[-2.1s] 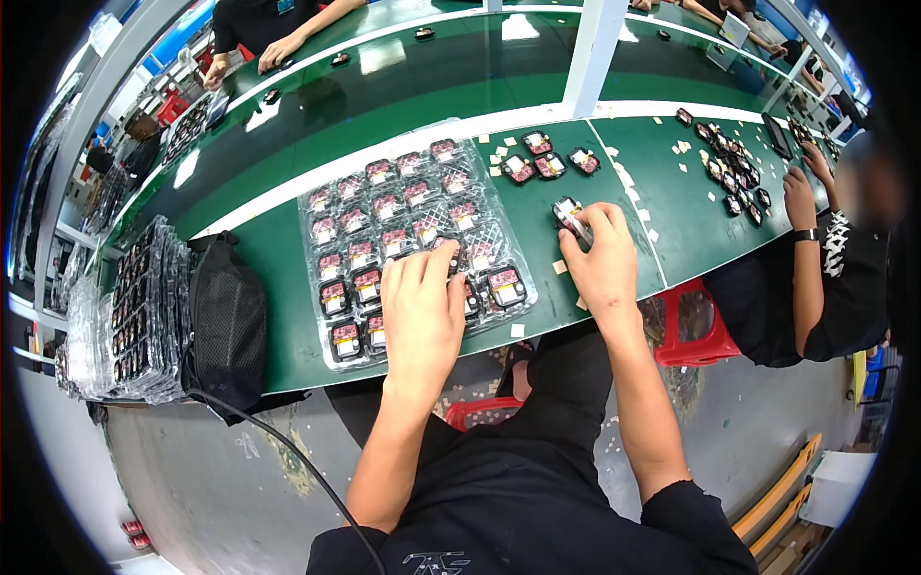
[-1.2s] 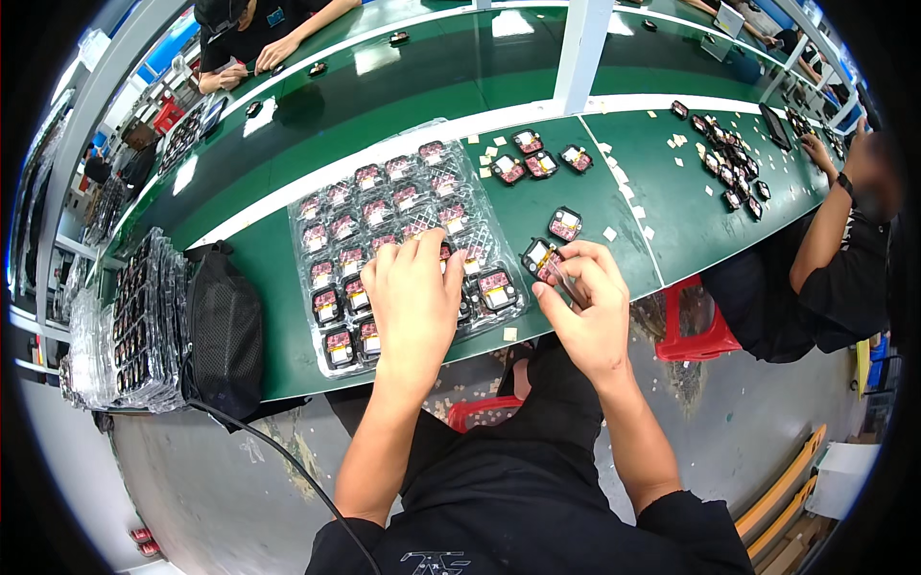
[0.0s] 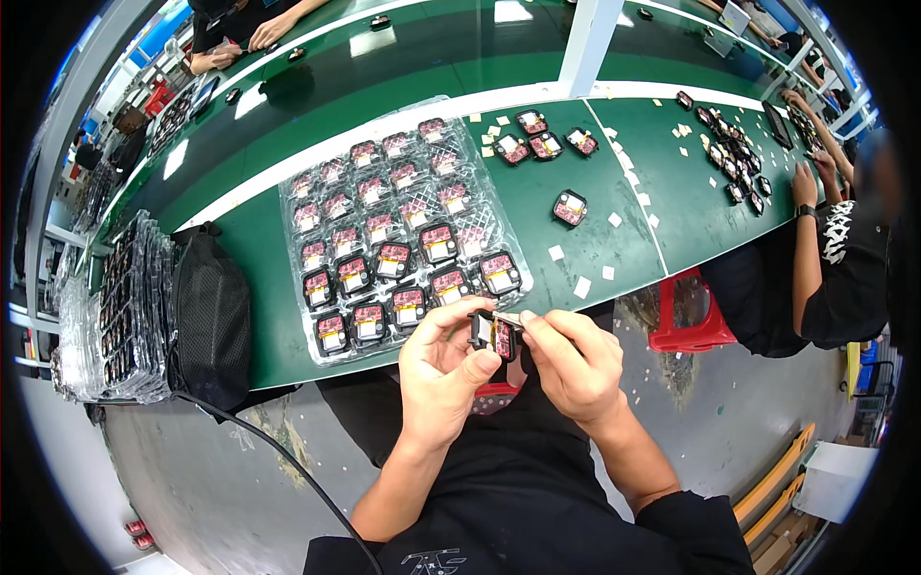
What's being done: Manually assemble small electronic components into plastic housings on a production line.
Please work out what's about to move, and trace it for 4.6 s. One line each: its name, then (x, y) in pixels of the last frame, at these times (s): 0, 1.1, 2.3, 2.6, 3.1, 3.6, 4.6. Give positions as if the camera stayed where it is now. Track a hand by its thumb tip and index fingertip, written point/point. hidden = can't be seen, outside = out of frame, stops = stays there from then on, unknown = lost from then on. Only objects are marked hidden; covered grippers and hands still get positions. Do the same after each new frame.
black housing with red circuit board: (492, 335) (487, 337) (489, 336) (489, 337) (488, 340) (487, 343) (478, 305)
metal tweezers: (515, 322) (516, 329) (517, 331) (512, 326) (509, 330) (511, 336) (567, 240)
left hand: (497, 362)/(478, 298) (488, 358)/(475, 304) (487, 355)/(476, 303) (484, 355)/(474, 303) (486, 356)/(474, 304) (486, 362)/(475, 311) (494, 326)/(460, 280)
right hand: (527, 335)/(528, 312) (529, 335)/(527, 319) (530, 339)/(529, 324) (525, 339)/(527, 317) (519, 341)/(522, 323) (520, 343)/(520, 327) (560, 259)/(572, 234)

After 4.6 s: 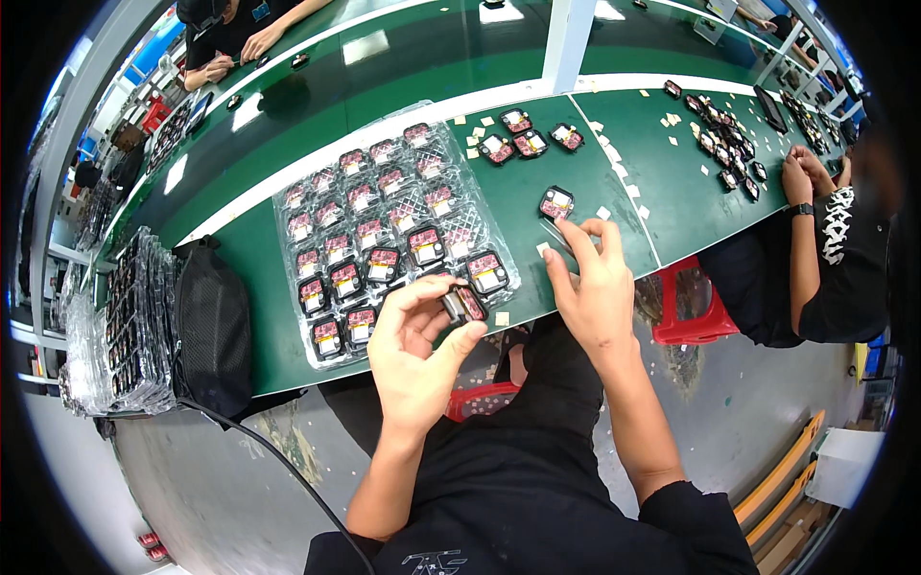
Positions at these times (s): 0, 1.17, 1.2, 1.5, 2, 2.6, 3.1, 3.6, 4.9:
black housing with red circuit board: (463, 305) (464, 227) stops
black housing with red circuit board: (555, 204) (552, 237) (554, 238) (555, 242) (515, 356) (473, 352) (476, 355) (475, 356) (434, 359)
metal tweezers: (555, 237) (557, 249) (558, 250) (552, 250) (555, 378) (499, 338) (498, 338) (497, 340) (501, 322)
left hand: (482, 325)/(447, 281) (490, 250)/(473, 227) (492, 254)/(475, 227) (515, 321)/(516, 292) (482, 359)/(498, 305) (468, 380)/(447, 315) (482, 383)/(457, 320) (482, 384)/(453, 320) (454, 387)/(409, 333)
right hand: (549, 256)/(560, 230) (545, 250)/(563, 239) (547, 251)/(564, 240) (547, 254)/(566, 228) (512, 393)/(526, 312) (520, 350)/(515, 329) (520, 350)/(512, 330) (511, 348)/(510, 335) (514, 328)/(511, 310)

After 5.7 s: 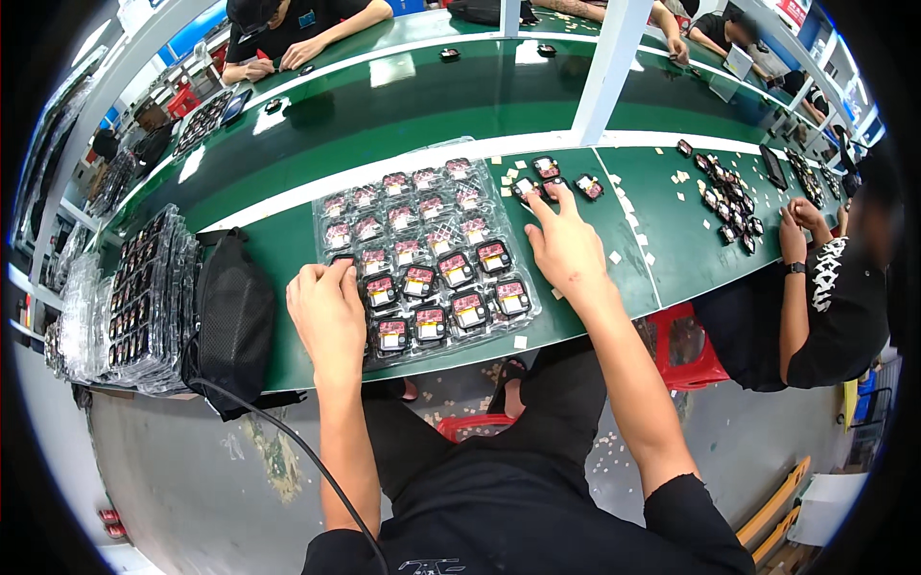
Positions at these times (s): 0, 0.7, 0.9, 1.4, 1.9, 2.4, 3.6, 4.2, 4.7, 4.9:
black housing with red circuit board: (527, 191) (526, 290) (488, 351) (461, 355) (471, 363) (476, 365) (469, 365) (472, 364) (429, 343) (384, 291)
metal tweezers: (543, 323) (561, 306) (527, 375) (506, 368) (494, 358) (498, 361) (497, 362) (497, 361) (549, 306) (574, 284)
left hand: (351, 270)/(345, 264) (470, 356)/(445, 303) (489, 381)/(477, 321) (445, 370)/(446, 326) (467, 385)/(453, 336) (480, 389)/(459, 340) (454, 380)/(454, 340) (461, 380)/(457, 339) (428, 364)/(410, 318) (397, 307)/(373, 279)
right hand: (533, 227)/(536, 198) (530, 320)/(549, 294) (490, 383)/(512, 352) (507, 379)/(504, 357) (517, 372)/(510, 352) (515, 372)/(510, 353) (507, 369)/(505, 355) (505, 369)/(505, 355) (550, 311)/(551, 299) (569, 289)/(572, 279)

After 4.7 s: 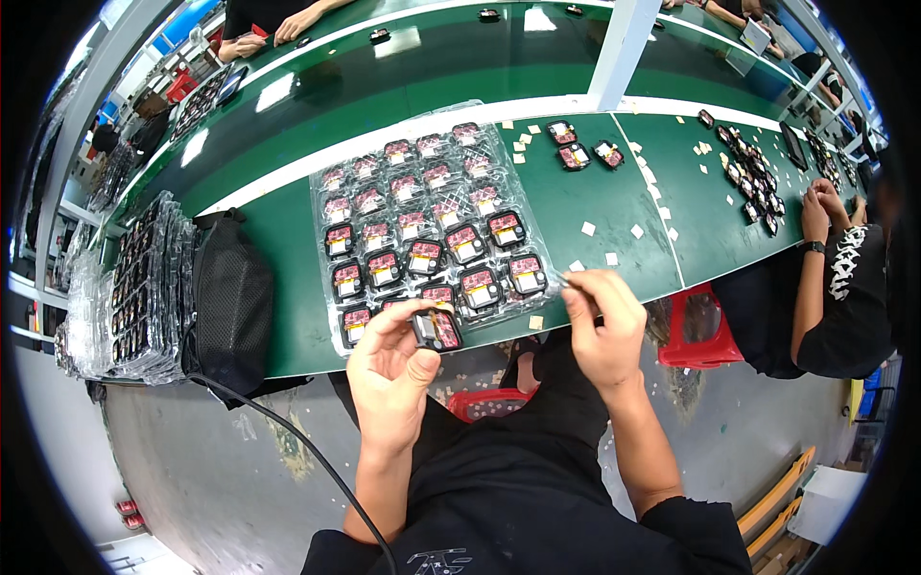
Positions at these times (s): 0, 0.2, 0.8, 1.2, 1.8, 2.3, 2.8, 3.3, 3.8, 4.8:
black housing with red circuit board: (436, 329) (386, 271) (393, 266) (378, 228) stops
black housing with red circuit board: (573, 155) (573, 155) (573, 155) (573, 155) (573, 155) (573, 155) (578, 181) (584, 234) (513, 365) (492, 364)
metal tweezers: (567, 285) (594, 260) (592, 259) (592, 259) (557, 273) (592, 226) (580, 199) (600, 257) (541, 387) (517, 356)
left hand: (435, 351)/(416, 299) (402, 287)/(375, 256) (381, 278)/(376, 269) (391, 242)/(381, 234) (379, 257)/(354, 234) (345, 263)/(322, 237) (507, 380)/(481, 341) (505, 375)/(503, 347) (488, 384)/(508, 322) (496, 398)/(472, 333)
right hand: (568, 290)/(570, 277) (589, 266)/(592, 255) (591, 263)/(593, 254) (591, 264)/(594, 255) (554, 280)/(555, 267) (593, 233)/(596, 221) (564, 207)/(581, 184) (584, 261)/(593, 246) (525, 397)/(526, 365) (530, 364)/(533, 352)

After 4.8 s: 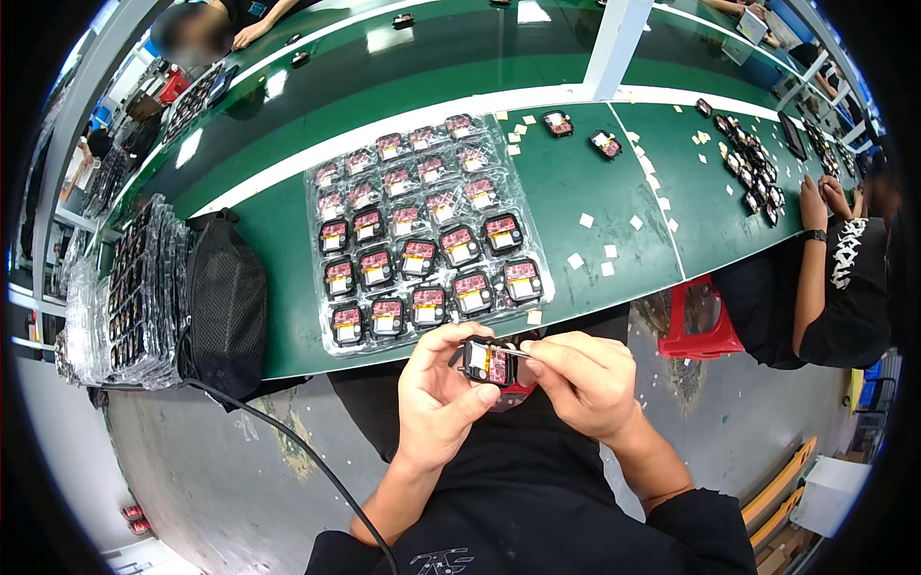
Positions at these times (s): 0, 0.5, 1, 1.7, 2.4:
black housing with red circuit board: (489, 362) (488, 358) (454, 304) (409, 215) (409, 209)
black housing with red circuit board: (604, 144) (604, 144) (604, 144) (607, 207) (536, 333)
metal tweezers: (515, 352) (512, 349) (605, 187) (608, 221) (584, 363)
left hand: (495, 396)/(469, 329) (500, 390)/(470, 329) (472, 326)/(439, 281) (432, 227)/(411, 214) (504, 350)/(497, 279)
right hand: (530, 360)/(532, 348) (529, 358)/(526, 346) (592, 202)/(608, 172) (602, 222)/(615, 214) (531, 366)/(558, 329)

